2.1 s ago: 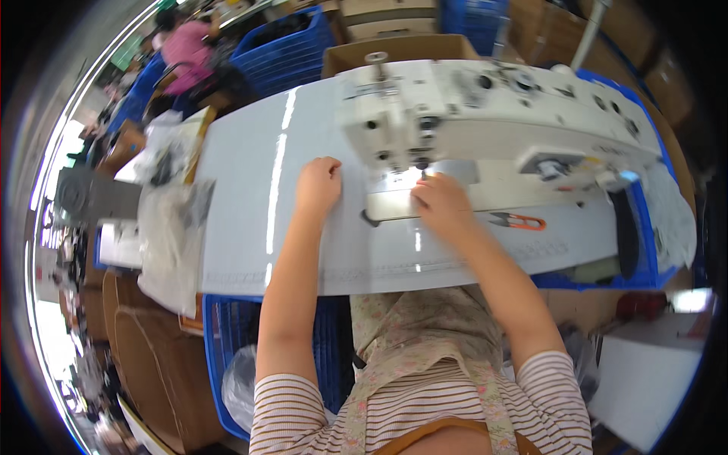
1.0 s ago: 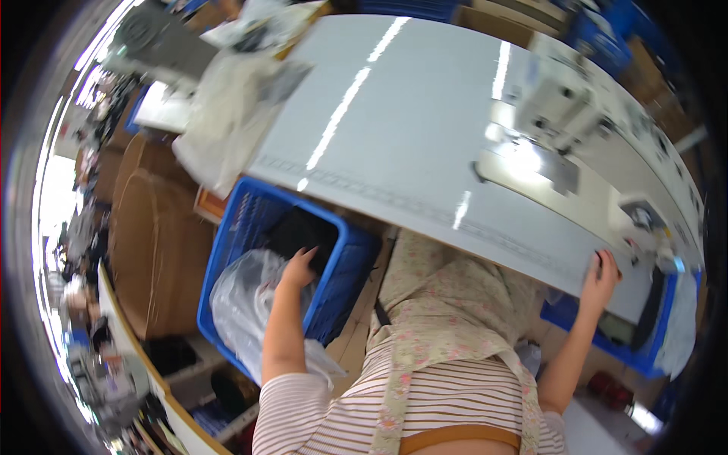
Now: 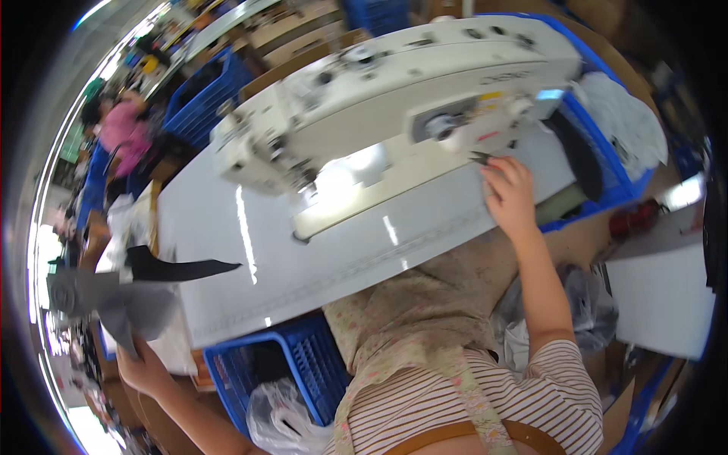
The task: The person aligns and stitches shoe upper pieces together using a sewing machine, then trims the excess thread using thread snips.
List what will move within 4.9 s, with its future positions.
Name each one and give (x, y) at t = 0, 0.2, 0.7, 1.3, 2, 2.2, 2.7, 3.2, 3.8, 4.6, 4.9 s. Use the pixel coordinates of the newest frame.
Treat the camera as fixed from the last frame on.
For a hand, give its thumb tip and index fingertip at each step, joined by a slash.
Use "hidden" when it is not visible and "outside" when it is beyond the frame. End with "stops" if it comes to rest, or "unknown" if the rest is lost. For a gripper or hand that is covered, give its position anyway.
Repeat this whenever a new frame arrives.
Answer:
large black shoe upper piece: (142, 290) (214, 271) (253, 288) (260, 295) (301, 311) (305, 309) (308, 302) (308, 302) (309, 293) stops
curved black fabric strip: (580, 154) (580, 154) (566, 145) (452, 203) (425, 204) (410, 197) (401, 193) (396, 190) (388, 176) (383, 172) (364, 169)
left hand: (133, 335)/(123, 328) (203, 343)/(193, 315) (250, 353)/(250, 325) (269, 280)/(262, 255) (325, 285)/(304, 239) (327, 263)/(310, 227) (334, 253)/(320, 210) (335, 253)/(319, 211) (334, 240)/(317, 205) (334, 240)/(317, 209) (331, 242)/(316, 214)
right hand: (492, 184)/(487, 172) (539, 167)/(541, 156) (581, 149)/(584, 150) (456, 247)/(451, 230) (364, 229)/(353, 215) (351, 218)/(342, 206) (351, 216)/(337, 208) (351, 216)/(335, 208) (348, 207)/(341, 202) (349, 205)/(335, 201) (380, 200)/(372, 191)

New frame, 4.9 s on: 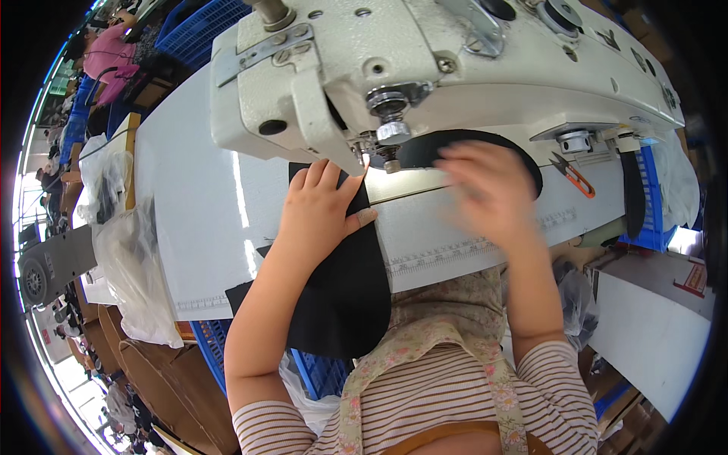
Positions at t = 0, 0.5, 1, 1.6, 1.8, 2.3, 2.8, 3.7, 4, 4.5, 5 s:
large black shoe upper piece: (337, 279) (341, 277) (340, 278) (341, 277) (340, 277) (342, 277) (340, 276) (292, 237) (283, 230) (275, 219) (274, 207)
curved black fabric strip: (466, 141) (466, 141) (466, 141) (466, 141) (466, 141) (502, 162) (500, 186) (413, 263) (406, 257) (402, 244) (400, 226)
left hand: (372, 212)/(358, 172) (377, 208)/(364, 166) (377, 208)/(366, 163) (377, 208)/(369, 163) (377, 208)/(368, 164) (376, 209)/(360, 163) (377, 204)/(356, 157) (375, 220)/(362, 171) (371, 226)/(360, 175) (363, 214)/(357, 165) (360, 206)/(357, 159)
right hand: (458, 182)/(453, 169) (579, 168)/(588, 150) (573, 170)/(580, 153) (573, 170)/(581, 153) (574, 170)/(581, 153) (417, 173)/(411, 154) (412, 179)/(403, 157) (399, 203)/(393, 180) (397, 205)/(390, 181) (394, 194)/(384, 175) (390, 184)/(383, 169)

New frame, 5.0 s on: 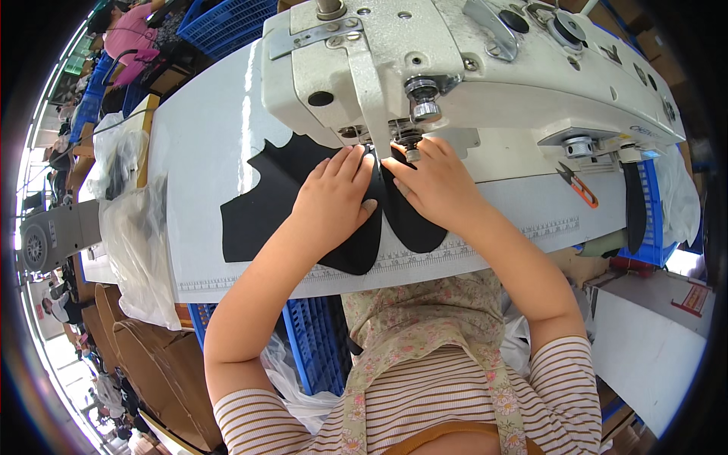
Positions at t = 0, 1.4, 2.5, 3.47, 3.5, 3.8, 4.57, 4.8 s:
large black shoe upper piece: (287, 196) (283, 179) (280, 166) (273, 153) (272, 152) (272, 164) (275, 159) (274, 156)
curved black fabric strip: (407, 218) (394, 175) (390, 158) (389, 162) (388, 160) (394, 171) (391, 163) (390, 162)
left hand: (369, 201)/(370, 156) (369, 219)/(371, 169) (366, 193)/(363, 162) (320, 196)/(346, 195) (320, 196)/(346, 194) (337, 202)/(361, 205) (346, 199)/(365, 194) (345, 194)/(360, 189)
right hand: (399, 182)/(393, 167) (404, 194)/(400, 164) (407, 172)/(411, 154) (423, 175)/(416, 164) (422, 173)/(415, 163) (422, 180)/(419, 174) (420, 172)/(416, 166) (417, 168)/(414, 162)

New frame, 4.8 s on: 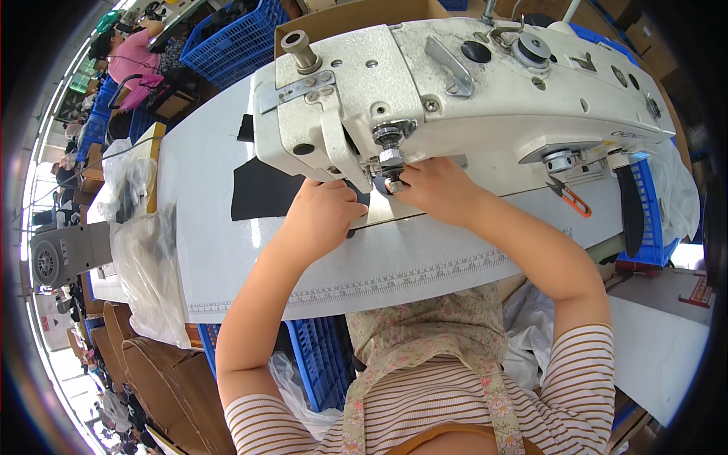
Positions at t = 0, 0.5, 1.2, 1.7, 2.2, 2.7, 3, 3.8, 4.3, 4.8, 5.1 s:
large black shoe upper piece: (275, 187) (276, 182) (280, 183) (276, 188) (283, 195) (284, 187) (274, 179) (297, 210) (295, 209) (289, 206) (282, 197)
curved black fabric strip: (384, 188) (387, 183) (386, 180) (385, 178) (414, 166) (416, 165) (391, 172) (386, 182) (428, 161) (425, 161) (415, 168)
left hand: (343, 221)/(357, 215) (350, 208)/(358, 198) (354, 199)/(357, 193) (342, 206)/(345, 196) (357, 214)/(358, 206) (358, 203)/(356, 197) (331, 202)/(343, 181) (353, 224)/(355, 211) (355, 211)/(352, 211) (356, 204)/(356, 190) (334, 215)/(344, 189)
right hand: (409, 193)/(406, 188) (404, 190)/(403, 185) (387, 194)/(389, 193) (411, 180)/(413, 177) (401, 204)/(401, 197) (389, 203)/(387, 197) (415, 184)/(412, 175) (405, 201)/(409, 198) (392, 200)/(395, 195) (395, 202)/(395, 197) (438, 187)/(425, 170)

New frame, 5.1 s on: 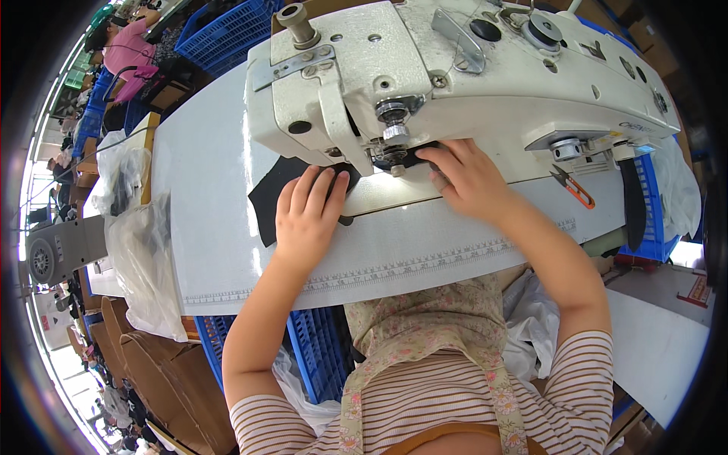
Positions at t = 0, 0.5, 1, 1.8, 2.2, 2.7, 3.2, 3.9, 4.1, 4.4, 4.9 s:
large black shoe upper piece: (279, 184) (293, 182) (284, 201) (301, 192) (295, 190) (305, 180) (313, 181) (323, 181) stops
curved black fabric strip: (416, 155) (410, 158) (392, 173) (427, 149) (422, 147) (413, 156) (435, 155) (437, 151) (436, 150) (434, 149) (430, 157)
left hand: (332, 202)/(343, 175) (333, 207)/(345, 180) (347, 209)/(346, 201) (354, 208)/(356, 197) (361, 191)/(359, 188) (326, 216)/(327, 205) (356, 228)/(361, 214) (347, 228)/(352, 218) (348, 221)/(351, 214) (354, 212)/(352, 211) (357, 221)/(355, 209)
right hand: (440, 174)/(427, 156) (418, 163)/(419, 150) (418, 192)/(416, 184) (399, 193)/(401, 187) (396, 191)/(392, 177) (432, 174)/(435, 169) (409, 207)/(413, 202) (401, 199)/(405, 189) (398, 192)/(402, 183) (395, 188)/(387, 171) (399, 206)/(400, 197)

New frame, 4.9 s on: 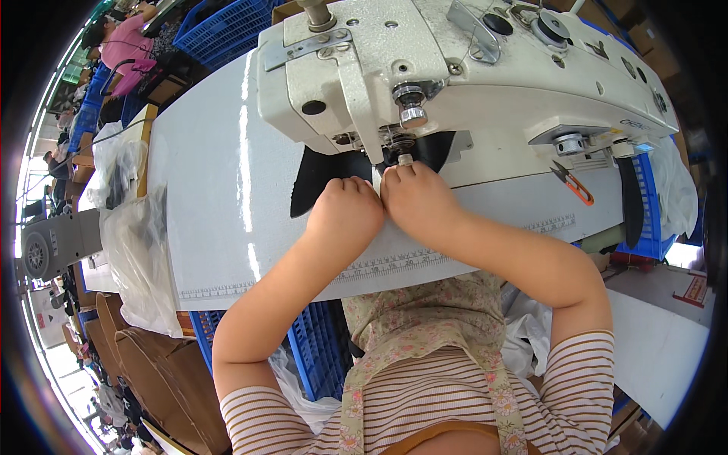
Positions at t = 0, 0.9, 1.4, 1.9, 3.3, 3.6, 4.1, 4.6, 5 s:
curved black fabric strip: (431, 150) (422, 151) (416, 146) (426, 141) hidden hidden (422, 143) (418, 153) hidden
left hand: (357, 213)/(355, 201) (357, 201)/(357, 192) (356, 192)/(358, 181) (362, 193)/(362, 186) (357, 177)/(357, 169) stops
right hand: (399, 198)/(401, 190) (400, 197)/(398, 184) (404, 182)/(404, 176) (399, 187)/(401, 182) (418, 171)/(415, 163) (412, 175)/(405, 165) (403, 185)/(400, 177) (392, 194)/(390, 190) (385, 194)/(383, 189)

